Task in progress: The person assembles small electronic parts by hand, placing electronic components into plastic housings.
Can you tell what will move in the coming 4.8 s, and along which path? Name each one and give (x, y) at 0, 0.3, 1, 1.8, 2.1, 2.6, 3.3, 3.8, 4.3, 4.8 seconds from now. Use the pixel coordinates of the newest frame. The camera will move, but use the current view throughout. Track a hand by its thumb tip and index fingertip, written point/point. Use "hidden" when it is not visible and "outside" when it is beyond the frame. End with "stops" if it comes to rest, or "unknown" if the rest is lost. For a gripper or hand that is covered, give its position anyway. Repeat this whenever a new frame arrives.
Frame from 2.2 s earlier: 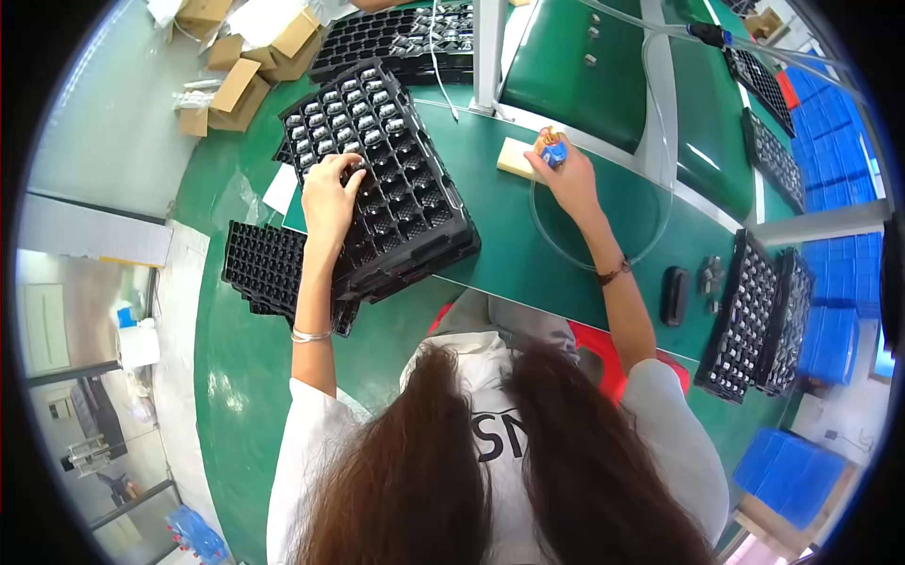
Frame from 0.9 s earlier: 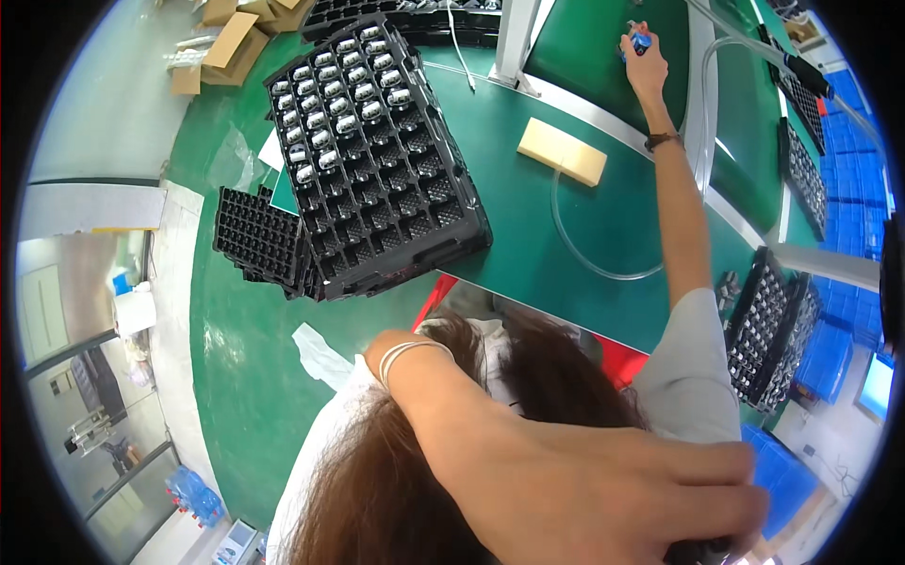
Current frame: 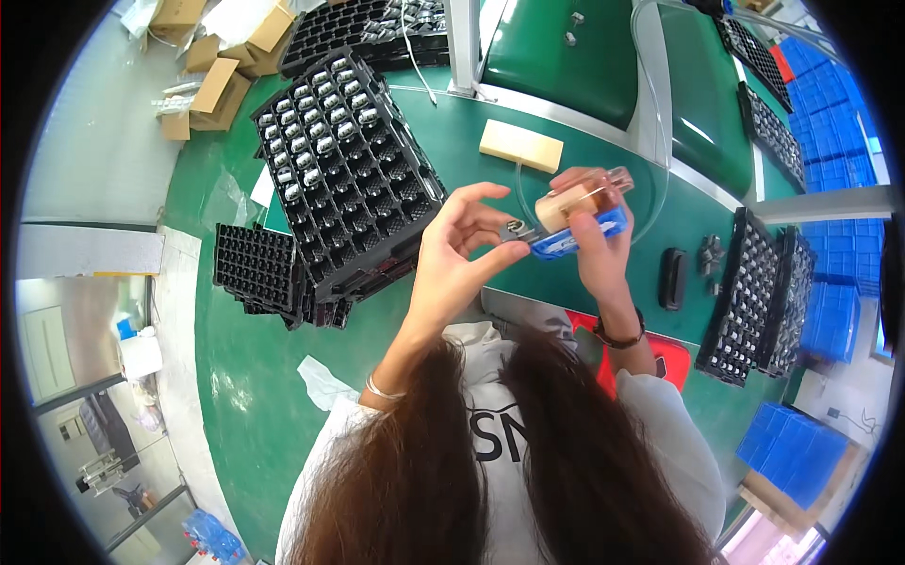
blue and tan assembly jig: (581, 215) (571, 228) (561, 228) (541, 133) (539, 132) (535, 132) (580, 48) (585, 44) (553, 181) (549, 136)
small silver-gray component: (515, 230) (516, 241) (508, 238) hidden hidden hidden (563, 15) stops
small silver-gray component: hidden hidden hidden (310, 181) (314, 164) (513, 241) (541, 200) (523, 172) (501, 187) hidden
left hand: (523, 250)/(500, 191) (524, 252)/(503, 195) (526, 253)/(505, 193) (315, 186)/(311, 179) (302, 170)/(306, 168) (473, 234)/(496, 228) (532, 235)/(542, 214) (523, 201)/(533, 188) (513, 201)/(514, 180) (367, 191)/(351, 164)
right hand: (576, 222)/(563, 182) (570, 228)/(554, 198) (552, 229)/(540, 206) (524, 149)/(548, 122) (524, 152)/(547, 123) (522, 147)/(537, 124) (559, 48)/(573, 48) (570, 39)/(584, 37) (536, 178)/(524, 165) (526, 135)/(536, 128)

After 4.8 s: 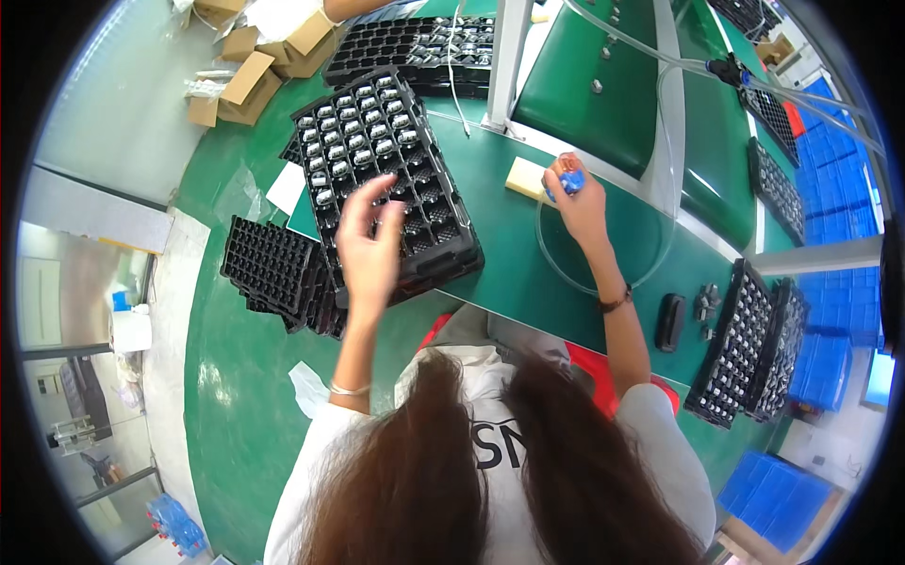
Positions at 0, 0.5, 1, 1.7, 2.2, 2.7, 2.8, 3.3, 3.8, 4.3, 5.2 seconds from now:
blue and tan assembly jig: (567, 177) (555, 175) (565, 142) (606, 89) (583, 223) (579, 237) (577, 238) (574, 240) (577, 182) (553, 172) (552, 172)
small silver-gray component: hidden hidden hidden (596, 69) (607, 92) stops
small silver-gray component: hidden (319, 196) (443, 208) (552, 209) (549, 231) (544, 257) (540, 258) (537, 255) hidden hidden hidden
small silver-gray component: hidden hidden hidden hidden hidden hidden hidden hidden hidden (399, 134) (530, 264)
left hand: (397, 208)/(385, 181) (314, 203)/(311, 197) (407, 201)/(426, 200) (534, 218)/(547, 209) (539, 235)/(539, 214) (532, 257)/(534, 234) (532, 257)/(532, 233) (535, 260)/(535, 237) (457, 182)/(445, 149) (398, 134)/(394, 129) (519, 249)/(532, 249)
right hand: (547, 173)/(556, 168) (541, 208)/(577, 181) (549, 144)/(568, 137) (591, 89)/(608, 89) (584, 211)/(568, 197) (575, 230)/(558, 212) (574, 231)/(559, 210) (566, 237)/(554, 216) (558, 181)/(563, 180) (555, 212)/(584, 181) (536, 180)/(553, 171)

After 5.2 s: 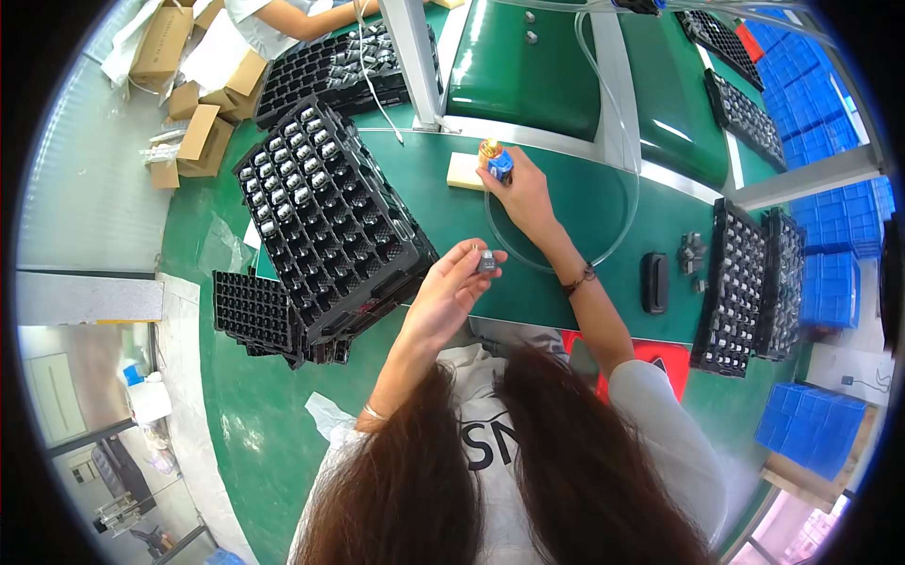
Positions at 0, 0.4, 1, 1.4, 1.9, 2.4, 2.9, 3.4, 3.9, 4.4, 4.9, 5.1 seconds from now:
blue and tan assembly jig: (496, 160) (513, 107) (545, 71) (519, 197) (524, 213) (511, 160) (496, 160) (495, 161) (509, 112) (533, 58) (513, 200) (515, 214)
small silver-gray component: (485, 261) (478, 248) (485, 215) (463, 213) (467, 235) hidden hidden hidden hidden (527, 38) (494, 61) (494, 61)
small silver-gray component: hidden hidden hidden hidden hidden hidden (317, 177) (318, 176) (491, 242) (474, 224) (470, 225) (471, 236)
left hand: (471, 249)/(485, 246) (472, 245)/(490, 234) (497, 228)/(501, 206) (481, 219)/(480, 198) (489, 235)/(489, 214) (399, 196)/(383, 165) (320, 182)/(314, 178) (308, 180)/(313, 180) (478, 238)/(500, 231) (471, 226)/(488, 212) (475, 231)/(477, 209) (477, 241)/(477, 217)
right hand: (481, 172)/(497, 158) (498, 112)/(511, 101) (533, 66)/(542, 62) (505, 195)/(496, 184) (510, 213)/(500, 199) (489, 165)/(499, 158) (502, 199)/(523, 160) (487, 177)/(498, 157) (494, 120)/(504, 107) (518, 63)/(537, 60) (502, 203)/(494, 182) (499, 222)/(489, 203)

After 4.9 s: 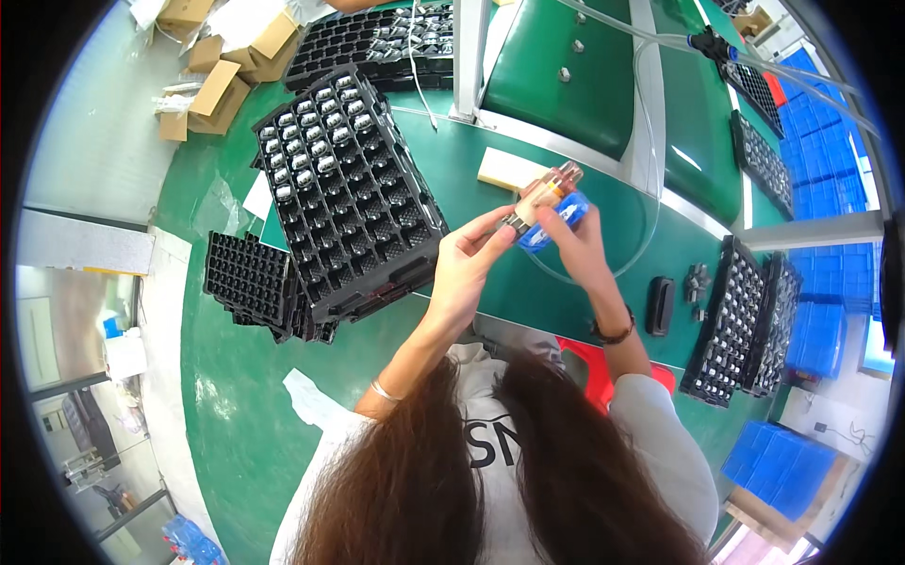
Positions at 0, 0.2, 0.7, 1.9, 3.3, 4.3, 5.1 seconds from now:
blue and tan assembly jig: (552, 206) (552, 220) (554, 178) (551, 128) (547, 218) (538, 163) (595, 77)
small silver-gray component: (515, 223) (514, 232) (521, 185) hidden (578, 23) stops
small silver-gray component: hidden hidden hidden (492, 248) (509, 220) hidden (577, 42)
small silver-gray component: hidden hidden hidden hidden hidden (367, 176) (523, 206)
left hand: (511, 229)/(513, 208) (512, 240)/(512, 216) (464, 218)/(450, 179) (487, 233)/(506, 227) (515, 239)/(510, 215) (348, 168)/(356, 165) (507, 211)/(525, 204)
right hand: (543, 207)/(535, 185) (537, 226)/(527, 204) (539, 185)/(537, 173) (532, 128)/(547, 118) (532, 223)/(524, 204) (523, 179)/(550, 146) (577, 72)/(595, 68)

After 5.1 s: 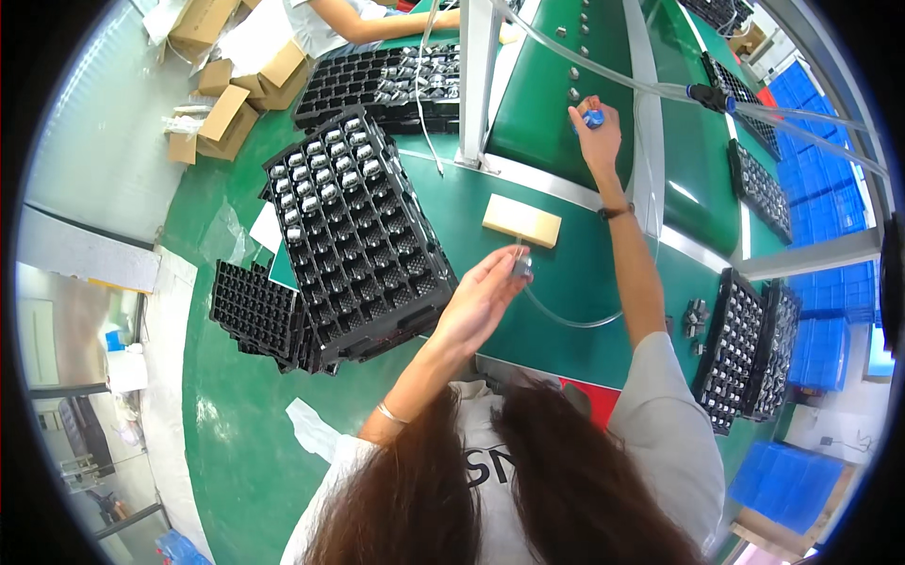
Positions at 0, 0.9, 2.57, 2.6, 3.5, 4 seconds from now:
blue and tan assembly jig: (591, 114) (539, 271) (581, 105) (581, 105) (548, 271) (531, 273)
small silver-gray component: (522, 264) (500, 295) hidden hidden (575, 100) (575, 100)
small silver-gray component: hidden hidden (512, 276) (514, 273) (512, 302) (497, 301)
left hand: (506, 259)/(524, 251) (503, 302)/(489, 255) (499, 278)/(516, 266) (502, 274)/(516, 262) (511, 299)/(509, 276) (497, 298)/(493, 272)
right hand: (573, 111)/(591, 105) (533, 259)/(519, 253) (565, 106)/(579, 102) (566, 107)/(580, 102) (537, 268)/(521, 260) (519, 270)/(509, 257)

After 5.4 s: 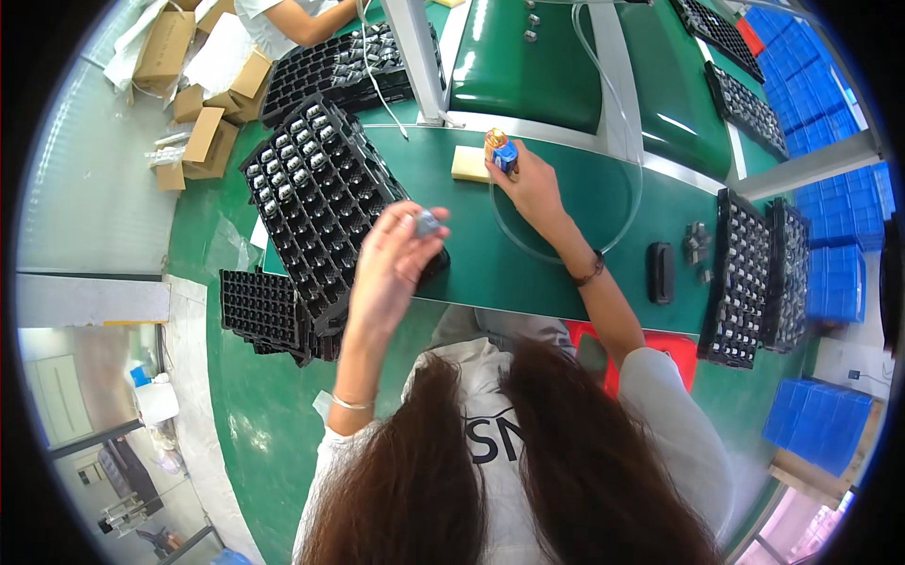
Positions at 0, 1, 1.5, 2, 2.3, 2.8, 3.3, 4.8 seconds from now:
blue and tan assembly jig: (501, 153) (543, 49) (523, 197) (507, 191) (507, 145) (503, 147) (503, 147) (513, 112)
small silver-gray component: (426, 223) (512, 213) (480, 220) (471, 214) hidden hidden hidden (498, 62)
small silver-gray component: hidden hidden hidden hidden hidden (312, 156) (306, 152) (459, 200)
left hand: (404, 216)/(417, 210) (517, 229)/(526, 205) (485, 228)/(485, 203) (467, 227)/(454, 195) (321, 169)/(311, 153) (308, 160)/(303, 156) (301, 154)/(299, 153) (457, 206)/(449, 180)
right hand: (490, 166)/(504, 151) (524, 50)/(544, 45) (512, 188)/(497, 181) (495, 179)/(487, 176) (485, 151)/(500, 142) (654, 424)/(675, 374) (686, 526)/(751, 546) (516, 97)/(512, 98)

